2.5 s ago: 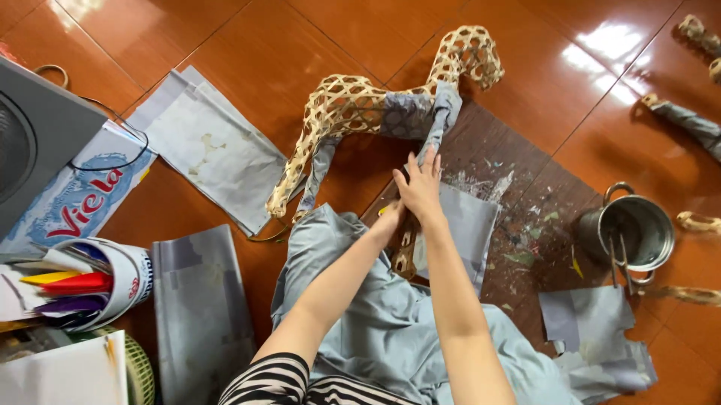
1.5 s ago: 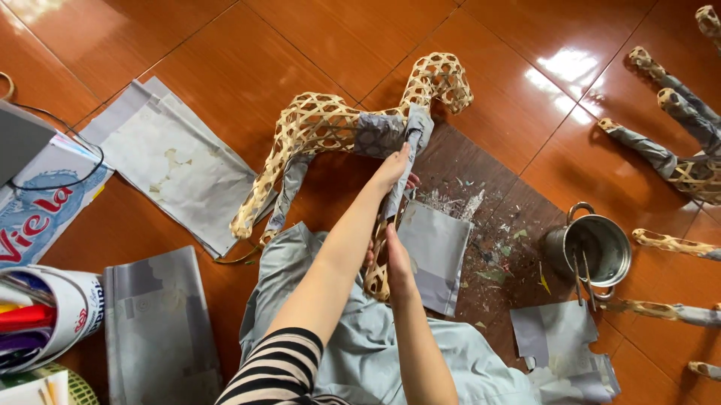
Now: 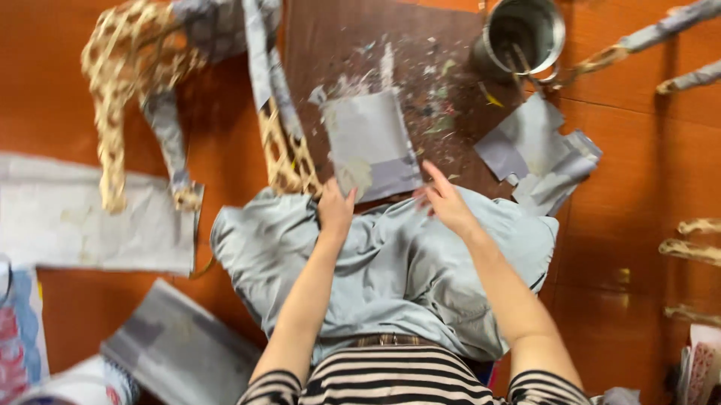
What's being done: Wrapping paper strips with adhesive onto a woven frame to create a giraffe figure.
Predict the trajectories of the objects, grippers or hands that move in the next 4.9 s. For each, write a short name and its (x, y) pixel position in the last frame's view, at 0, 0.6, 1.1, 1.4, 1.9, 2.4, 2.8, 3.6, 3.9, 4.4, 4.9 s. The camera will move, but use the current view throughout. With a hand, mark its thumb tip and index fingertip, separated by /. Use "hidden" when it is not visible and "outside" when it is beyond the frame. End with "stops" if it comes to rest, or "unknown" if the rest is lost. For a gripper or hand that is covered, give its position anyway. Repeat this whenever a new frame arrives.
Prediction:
long thin glue brush: (516, 70) (487, 57) (492, 63) (400, 177) (350, 169) (404, 160) (411, 94) (363, 118) (344, 122) (392, 168) (469, 51)
small grey paper sheet: (370, 144) (387, 135) (370, 138) (364, 145) (366, 147) (363, 142) (347, 135) stops
left hand: (356, 189)/(335, 179) (356, 190)/(340, 181) (338, 180)/(335, 175) (339, 184)/(338, 178) (343, 185)/(349, 182) (347, 181)/(349, 172) (345, 190)/(351, 180) (337, 187)/(342, 178) (337, 185)/(342, 178) (338, 185)/(343, 178) (332, 186)/(335, 183)
right hand: (426, 190)/(424, 168) (505, 83)/(505, 76) (493, 115)/(489, 105) (427, 205)/(420, 189) (372, 211)/(366, 188) (421, 214)/(416, 194) (405, 155)/(408, 132) (376, 161)/(374, 136) (365, 155)/(358, 135) (423, 187)/(412, 179) (466, 71)/(460, 67)

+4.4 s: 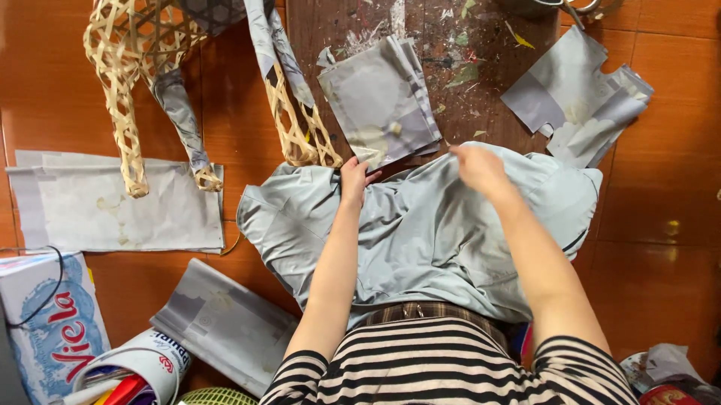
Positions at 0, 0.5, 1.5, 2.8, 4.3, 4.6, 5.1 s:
woven bamboo giraffe frame: (180, 23) (180, 23) (180, 23) outside (234, 2) outside outside
long thin glue brush: (426, 138) outside outside stops
small grey paper sheet: (376, 105) (368, 104) (375, 106) (463, 124) (334, 198) (315, 122) (310, 88)
left hand: (368, 161)/(373, 153) (362, 163)/(365, 159) (371, 156)/(361, 152) (114, 66)/(130, 64) (318, 125)/(332, 120) (289, 120)/(302, 108) (261, 44)/(249, 33)
right hand: (461, 157)/(449, 149) (510, 14)/(503, 10) (413, 118)/(410, 92) (512, 139)/(510, 131) (320, 170)/(311, 164) (262, 67)/(270, 61) (255, 24)/(259, 18)

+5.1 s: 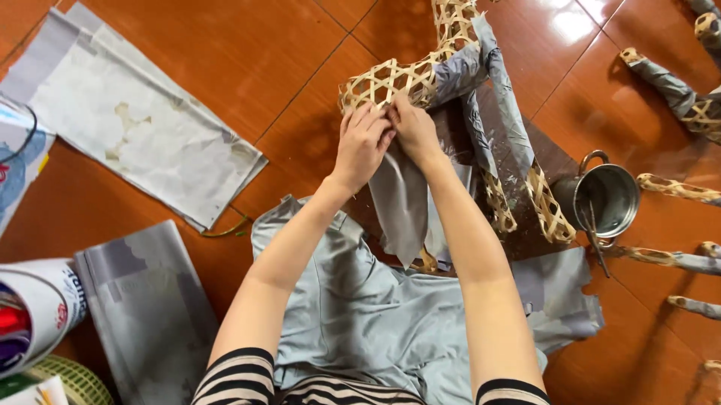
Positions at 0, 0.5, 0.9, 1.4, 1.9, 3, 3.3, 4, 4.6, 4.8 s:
woven bamboo giraffe frame: (434, 79) (442, 70) (444, 74) (417, 109) (464, 120) (445, 91) (449, 89) (434, 80) (450, 87) (449, 79)
small grey paper sheet: (400, 197) (421, 180) (416, 192) (450, 201) (531, 249) (479, 213) (476, 212) (447, 218) (467, 225) (448, 214)
left hand: (390, 136)/(389, 121) (377, 128)/(371, 102) (363, 150)/(358, 137) (414, 164)/(379, 142) (428, 173)/(412, 154) (416, 168)/(410, 157) (415, 165)/(412, 159) (394, 145)/(391, 138) (397, 156)/(399, 157) (382, 151)/(390, 160)
right hand: (389, 107)/(394, 104) (380, 150)/(394, 124) (382, 146)/(395, 123) (393, 198)/(407, 167) (423, 244)/(417, 259) (422, 175)/(426, 167) (422, 162)/(422, 161) (414, 257)/(443, 225) (418, 269)/(429, 237) (423, 271)/(429, 243)

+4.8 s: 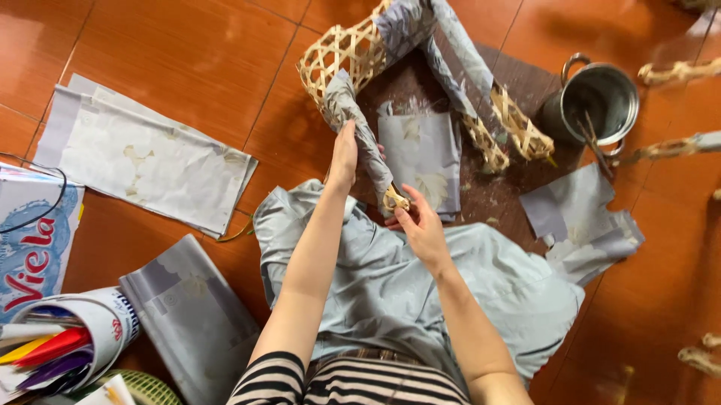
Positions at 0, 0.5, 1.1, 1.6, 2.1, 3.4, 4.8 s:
woven bamboo giraffe frame: (381, 39) outside stops
small grey paper sheet: (360, 133) (358, 22) stops
long grey paper sheet: (144, 161) (144, 161) (123, 148) (115, 148) (125, 147) (127, 146) (419, 169)
left hand: (348, 121)/(362, 128) (234, 188)/(232, 191) (205, 206)/(205, 205) (210, 210)/(204, 207) (202, 211)/(201, 205) (201, 192)/(198, 195) (320, 169)/(311, 162)
right hand: (398, 209)/(401, 185) (398, 129)/(403, 108) (424, 236)/(417, 231) (415, 240)/(411, 233) (419, 239)/(414, 233) (424, 235)/(419, 230) (525, 204)/(551, 176)

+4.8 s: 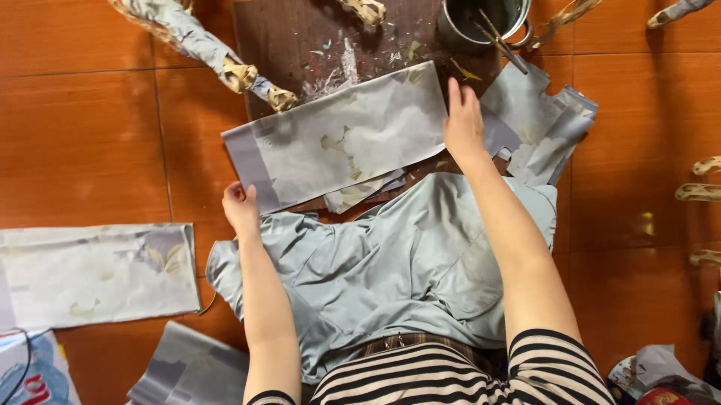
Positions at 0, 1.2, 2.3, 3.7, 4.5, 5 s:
long thin glue brush: (496, 43) (373, 171) (291, 173) (280, 174) (446, 145) (451, 32)
long grey paper sheet: (338, 137) (331, 132) (324, 153) (318, 145) (337, 125) (345, 128)
left hand: (252, 184)/(240, 183) (255, 181)/(250, 173) (271, 190)/(266, 186) (272, 186)/(274, 183) (272, 173)/(272, 171) (272, 174)/(272, 171)
right hand: (447, 119)/(454, 79) (396, 185)/(388, 183) (340, 197)/(324, 181) (327, 193)/(311, 181) (474, 180)/(469, 157) (477, 69)/(474, 62)

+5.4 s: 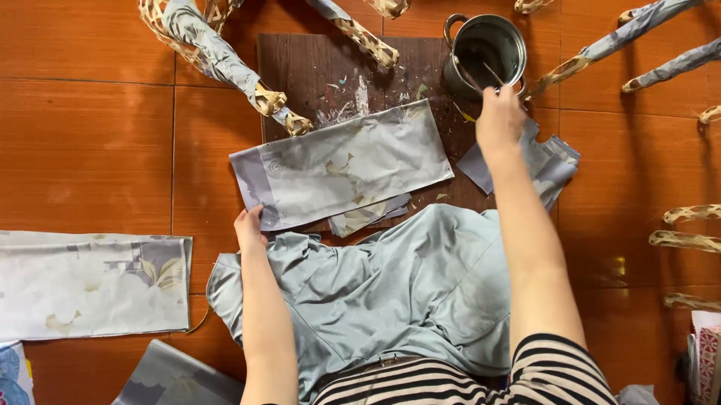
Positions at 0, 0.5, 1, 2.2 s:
long thin glue brush: (471, 79) (392, 160) (331, 180) (475, 108)
long grey paper sheet: (341, 164) (330, 164) (331, 163) (332, 179)
left hand: (260, 204)/(259, 202) (254, 205)/(252, 198) (265, 207)/(261, 199) (254, 206)/(244, 199)
right hand: (491, 106)/(487, 98) (418, 188)/(409, 173) (375, 203)/(359, 191) (385, 83)/(386, 66)

